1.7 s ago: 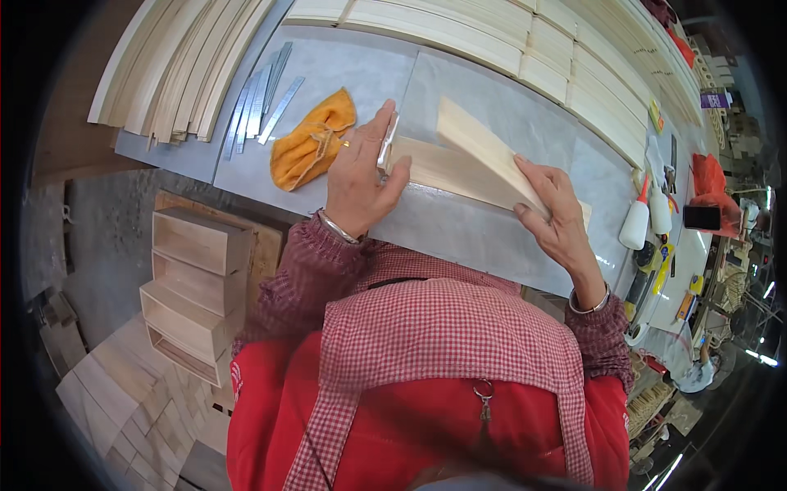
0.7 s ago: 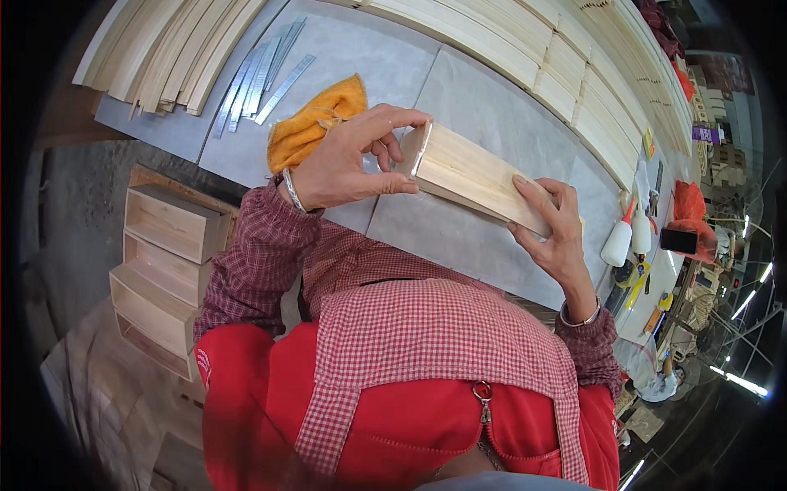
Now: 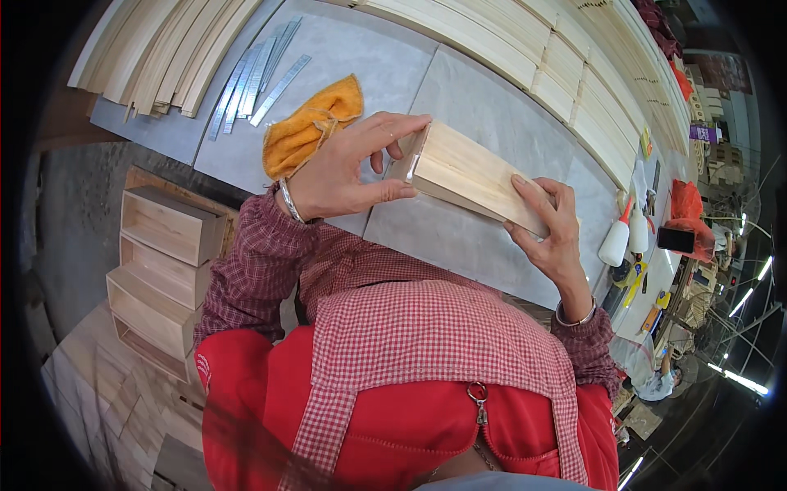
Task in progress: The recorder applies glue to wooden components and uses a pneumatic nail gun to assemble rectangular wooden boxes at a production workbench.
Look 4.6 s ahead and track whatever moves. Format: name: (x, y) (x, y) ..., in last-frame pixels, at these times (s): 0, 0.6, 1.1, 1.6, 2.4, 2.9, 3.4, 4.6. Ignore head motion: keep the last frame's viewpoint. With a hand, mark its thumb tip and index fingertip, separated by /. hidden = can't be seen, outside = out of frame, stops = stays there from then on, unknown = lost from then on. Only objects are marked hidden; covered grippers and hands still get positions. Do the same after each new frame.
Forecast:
left hand: (409, 194)/(429, 122) (407, 193)/(430, 123) (411, 191)/(432, 125) (407, 163)/(425, 125) (424, 159)/(440, 129) (420, 164)/(436, 130) (412, 173)/(421, 127) (415, 200)/(440, 126)

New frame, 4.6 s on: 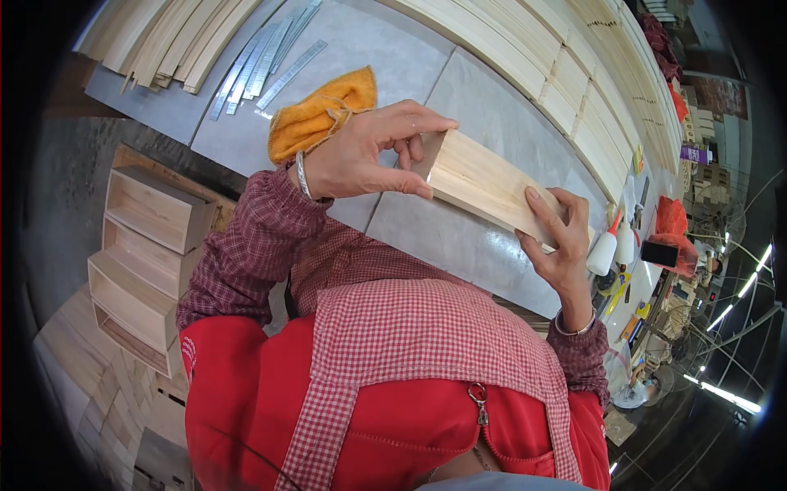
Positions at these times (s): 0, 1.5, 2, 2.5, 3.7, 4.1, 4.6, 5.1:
long light wooden plank: (496, 184) (495, 189) (496, 191) (505, 194) (488, 185) (475, 185) (471, 185) (473, 162)
yellow pneumatic nail gun: hidden hidden hidden hidden (597, 187) (573, 168) (570, 170) (573, 219)
left hand: (424, 198)/(455, 128) (434, 151)/(430, 139) (433, 150)/(429, 137) (431, 149)/(429, 137) (440, 154)/(439, 144) stops
right hand: (524, 235)/(528, 192) (521, 231)/(528, 186) (527, 237)/(549, 188) (589, 303)/(606, 296) (591, 257)/(592, 238) (571, 248)/(572, 198) (567, 240)/(574, 227) (564, 296)/(566, 251)

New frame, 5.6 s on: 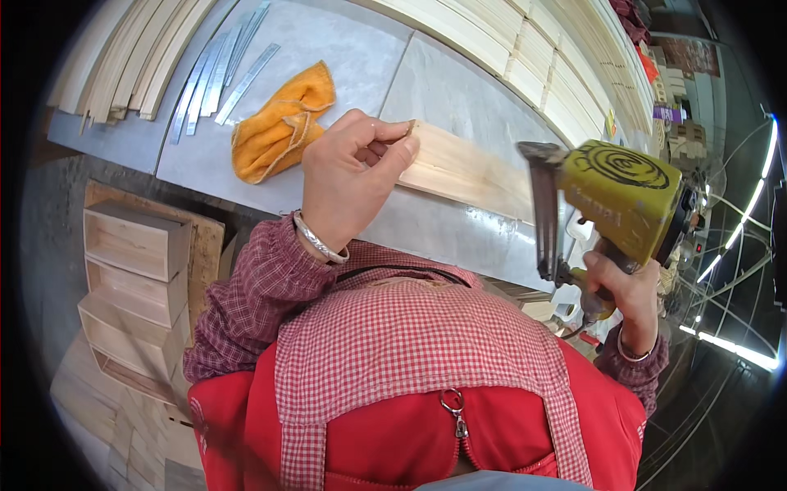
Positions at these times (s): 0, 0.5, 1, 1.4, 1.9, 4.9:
long light wooden plank: (477, 174) (482, 181) (469, 177) (480, 177) (460, 169) (466, 172)
short wooden end piece: hidden hidden hidden hidden (397, 135) (396, 154)
yellow pneumatic nail gun: (609, 209) (601, 262) (561, 265) (552, 246) (537, 287) (537, 287)
thin wooden base panel: hidden hidden hidden hidden (433, 193) (448, 203)
left hand: (411, 143)/(409, 134) (382, 139)/(383, 123) (364, 135)/(366, 121) (397, 142)/(397, 127) (407, 147)/(406, 116) (415, 199)/(427, 121)
right hand: (589, 266)/(590, 260) (585, 269)/(590, 270) (550, 275)/(560, 271) (547, 253)/(569, 241) (479, 206)/(473, 148) (484, 209)/(474, 152)

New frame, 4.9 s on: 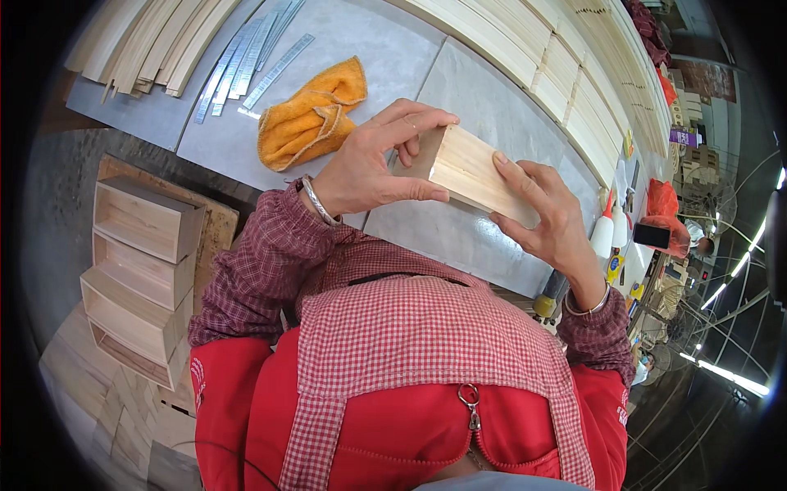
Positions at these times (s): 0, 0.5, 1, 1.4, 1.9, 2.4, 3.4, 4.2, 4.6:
long light wooden plank: (489, 178) (490, 178) (504, 183) (502, 181) (507, 185) (502, 181) (484, 155) (485, 155) (502, 184)
yellow pneumatic nail gun: (550, 295) (550, 295) (550, 295) (550, 295) (577, 260) (619, 248) (567, 218) (563, 227) (644, 255)
right hand: (503, 217)/(498, 159) (501, 220)/(511, 152) (613, 269)/(626, 255) (563, 290)/(581, 284) (566, 276)/(579, 268) (616, 284)/(617, 269) (589, 299)/(574, 265) (610, 286)/(603, 249) (618, 294)/(619, 284)

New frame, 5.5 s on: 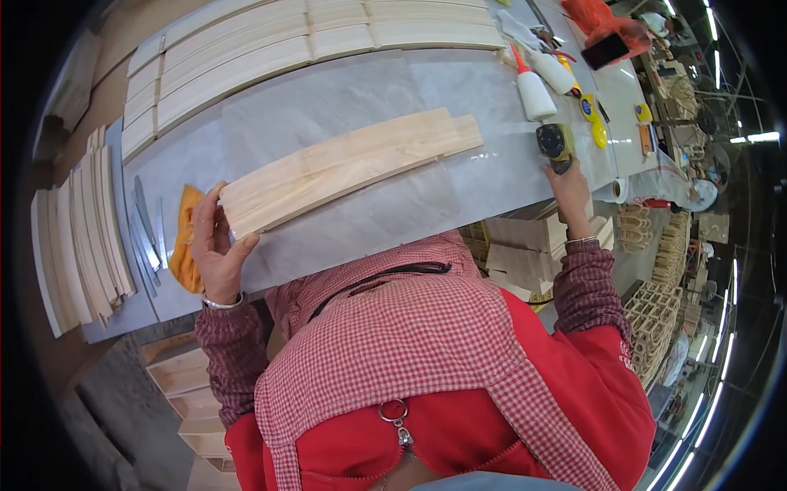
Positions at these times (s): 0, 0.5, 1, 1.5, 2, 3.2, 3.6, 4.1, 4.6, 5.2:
long light wooden plank: (338, 164) (335, 168) (334, 165) (341, 161) (339, 165) (349, 156) (345, 156) (413, 150) (334, 151) (334, 149)
thin wooden base panel: hidden hidden (351, 189) (351, 190) (349, 193) (354, 184) (350, 185) (420, 173) hidden hidden
left hand: (258, 235)/(218, 185) (263, 236)/(221, 184) (258, 239)/(217, 188) (251, 239)/(211, 189) (255, 237)/(214, 186) (239, 222)/(204, 165) (231, 226)/(200, 169) (428, 188)/(422, 109) (438, 172)/(431, 108) (440, 170)/(439, 115)
right hand: (552, 169)/(570, 161) (484, 151)/(477, 156) (473, 138)/(473, 138) (472, 140)/(473, 139) (461, 138)/(455, 137) (447, 159)/(452, 141) (442, 167)/(451, 133) (447, 170)/(446, 119) (444, 173)/(439, 121) (439, 173)/(437, 124)

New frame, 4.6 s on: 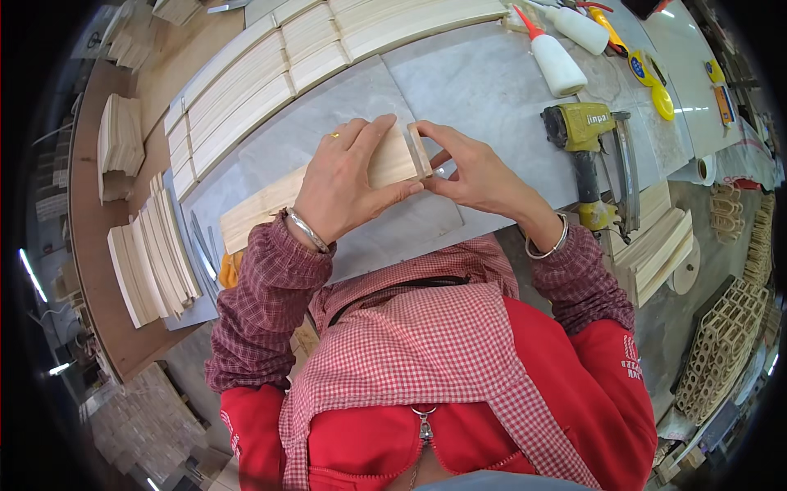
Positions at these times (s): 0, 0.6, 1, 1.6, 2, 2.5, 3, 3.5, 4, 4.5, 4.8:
short wooden end piece: (419, 151) (415, 154) (415, 159) (414, 163) (407, 164) (422, 159) hidden hidden hidden hidden hidden
yellow pneumatic nail gun: (587, 145) (587, 145) (587, 145) (587, 145) (587, 145) (587, 145) (590, 134) (582, 107) (482, 89) (481, 88) (506, 121)
left hand: (415, 187)/(392, 121) (415, 186)/(399, 127) (414, 188)/(402, 131) (410, 192)/(395, 129) (408, 191)/(395, 129) (407, 189)/(397, 129) (416, 177)/(403, 127) (424, 174)/(409, 129) stops
right hand: (433, 183)/(415, 129) (426, 184)/(409, 134) (424, 187)/(409, 137) (418, 186)/(403, 136) (417, 189)/(399, 139) (444, 186)/(434, 130) (580, 175)/(606, 142) (597, 177)/(596, 131) (513, 142)/(501, 99) (516, 135)/(506, 99) (539, 158)/(533, 126)

